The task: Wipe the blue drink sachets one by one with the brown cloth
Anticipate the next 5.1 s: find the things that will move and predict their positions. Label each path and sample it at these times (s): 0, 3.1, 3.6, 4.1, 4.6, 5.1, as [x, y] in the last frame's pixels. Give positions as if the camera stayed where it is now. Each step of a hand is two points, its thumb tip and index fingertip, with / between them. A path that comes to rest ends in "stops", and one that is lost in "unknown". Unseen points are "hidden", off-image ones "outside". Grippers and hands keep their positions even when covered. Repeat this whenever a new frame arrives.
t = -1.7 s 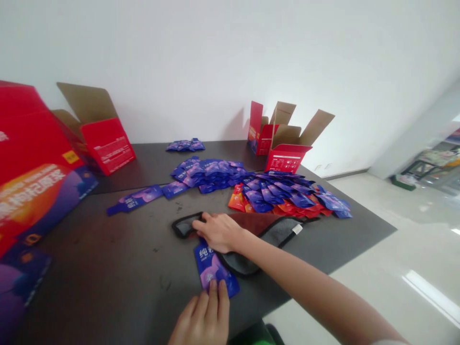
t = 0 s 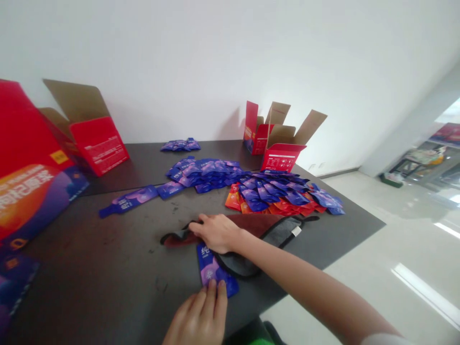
brown cloth with grey backing: [246, 236] [292, 252] [300, 260] [294, 259] [260, 247] [259, 249]
blue drink sachet: [132, 200] [157, 194] [186, 249] [195, 254] [197, 244] [197, 250]
right hand: [196, 233]/[194, 231] [283, 272]/[280, 278] [300, 286]/[285, 281] [261, 252]/[252, 243] [222, 224]/[211, 216] [211, 234]/[203, 229]

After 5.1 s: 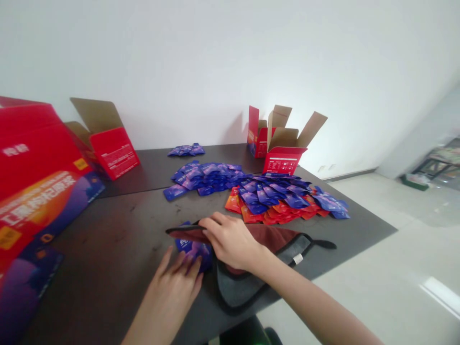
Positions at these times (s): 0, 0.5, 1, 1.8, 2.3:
brown cloth with grey backing: [252, 250] [240, 258] [242, 265] [243, 265] [239, 246]
blue drink sachet: [193, 249] [191, 262] [195, 248] [203, 246] [198, 261]
left hand: [195, 272]/[201, 267] [175, 299]/[194, 276] [175, 297]/[194, 282] [178, 301]/[202, 285] [182, 301]/[205, 279]
right hand: [206, 235]/[200, 230] [187, 259]/[183, 252] [190, 284]/[184, 279] [195, 282]/[187, 280] [197, 234]/[189, 231]

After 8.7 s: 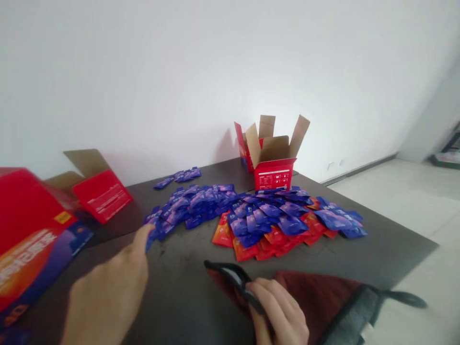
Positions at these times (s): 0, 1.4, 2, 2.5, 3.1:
brown cloth with grey backing: [302, 305] [221, 299] [217, 303] outside [203, 293]
blue drink sachet: [149, 239] [163, 308] [160, 336] [173, 306] [171, 325]
left hand: [149, 263]/[155, 242] outside/[179, 338] outside outside outside
right hand: [258, 306]/[249, 292] [156, 285]/[156, 276] [153, 304]/[156, 291] outside/[157, 339] [157, 271]/[163, 265]

